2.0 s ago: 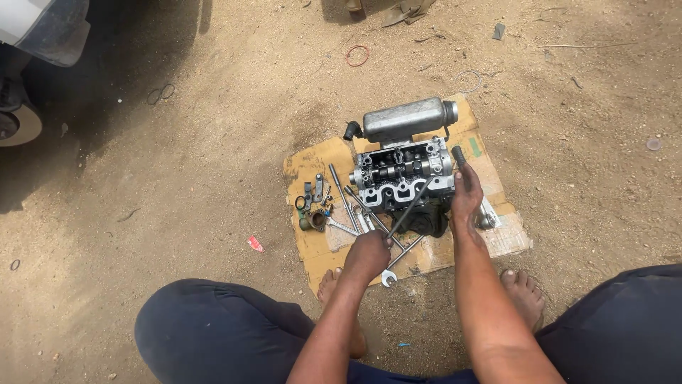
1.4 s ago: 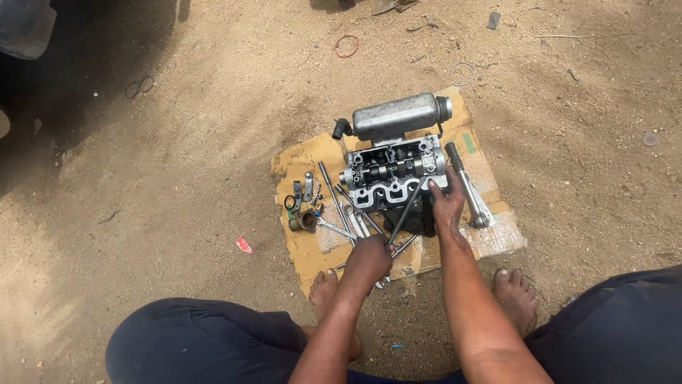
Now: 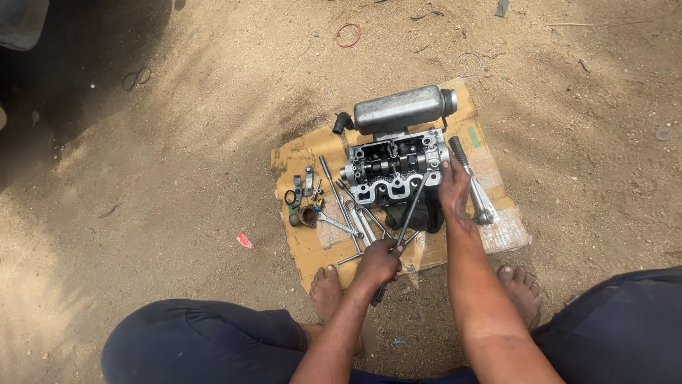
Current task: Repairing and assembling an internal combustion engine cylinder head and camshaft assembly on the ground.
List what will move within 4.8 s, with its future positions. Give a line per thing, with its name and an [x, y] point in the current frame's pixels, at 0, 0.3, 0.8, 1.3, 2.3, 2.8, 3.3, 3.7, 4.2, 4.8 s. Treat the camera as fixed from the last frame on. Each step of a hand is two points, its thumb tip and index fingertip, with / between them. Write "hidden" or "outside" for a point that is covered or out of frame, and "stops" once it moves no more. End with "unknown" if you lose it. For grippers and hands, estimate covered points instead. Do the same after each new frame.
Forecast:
left hand: [403, 246]/[400, 247] [407, 247]/[405, 250] [406, 249]/[404, 253] [405, 252]/[404, 251] [410, 250]/[409, 255] stops

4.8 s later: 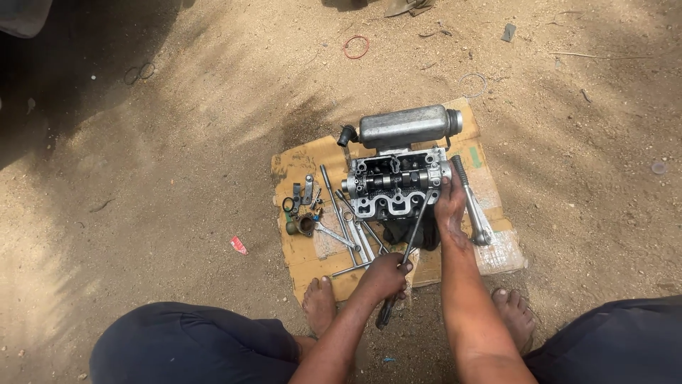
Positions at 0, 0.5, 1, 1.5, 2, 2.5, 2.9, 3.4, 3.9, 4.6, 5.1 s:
long screwdriver with dark handle: [405, 259] [359, 215] [354, 218] [365, 210] [364, 237] [331, 255] [329, 252] [322, 255] stops
dark olive rag: [411, 233] [411, 233] [411, 233] [411, 233] [397, 234] [417, 241] [473, 193] [393, 219] [345, 242] [353, 140] [374, 152]
left hand: [411, 263]/[408, 270] [356, 225]/[352, 223] [353, 221]/[351, 215] [364, 212]/[355, 223] [373, 237]/[369, 245] [336, 259]/[333, 252] [326, 253]/[326, 251] [369, 223]/[370, 227] [360, 226]/[361, 230] [352, 156]/[343, 142] [361, 163]/[373, 156]
right hand: [446, 174]/[449, 160] [443, 175]/[447, 159] [442, 175]/[446, 160] [442, 177]/[448, 161] [401, 244]/[404, 230] [453, 223]/[442, 213] [523, 184]/[506, 161] [423, 197]/[422, 190] [376, 164]/[374, 149] [484, 191]/[454, 164] [494, 215]/[467, 192]

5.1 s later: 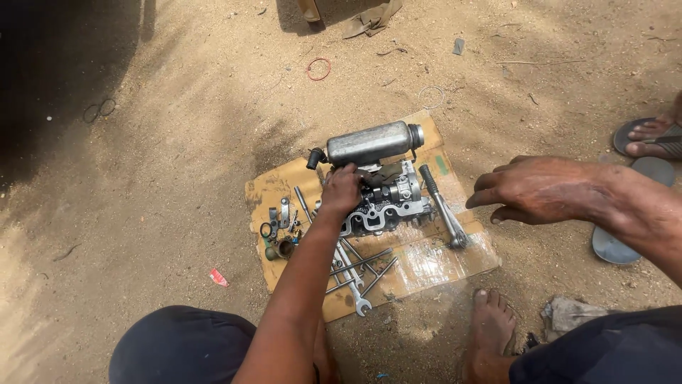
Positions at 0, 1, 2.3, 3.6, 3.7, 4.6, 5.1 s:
dark olive rag: [375, 175] [370, 181] [334, 171] [422, 164] [431, 170] [431, 164] [423, 177]
left hand: [357, 185]/[368, 178] [351, 183]/[349, 183] [344, 177]/[332, 173] [414, 176]/[412, 166] [421, 178]/[424, 173] [413, 170]/[411, 156] [414, 184]/[413, 171]

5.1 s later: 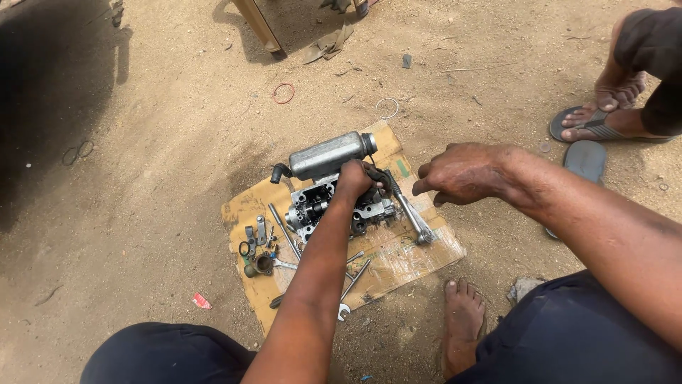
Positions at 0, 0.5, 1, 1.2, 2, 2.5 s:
dark olive rag: [377, 176] [388, 181] [392, 206] [390, 180] [389, 168] [392, 185]
left hand: [381, 187]/[379, 175] [376, 183]/[385, 175] [387, 214]/[387, 200] [388, 204]/[385, 170] [382, 176]/[384, 162] [374, 198]/[381, 183]
right hand: [439, 206]/[417, 196] [437, 204]/[410, 193] [443, 194]/[420, 183] [439, 199]/[416, 188] stops

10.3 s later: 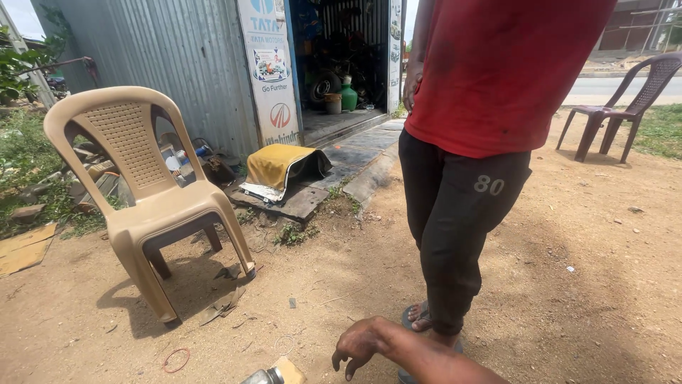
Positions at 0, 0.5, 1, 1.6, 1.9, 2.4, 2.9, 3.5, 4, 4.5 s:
right hand: [348, 381]/[336, 369] outside/[338, 373] outside outside/[366, 379] outside outside/[360, 382] outside outside outside outside

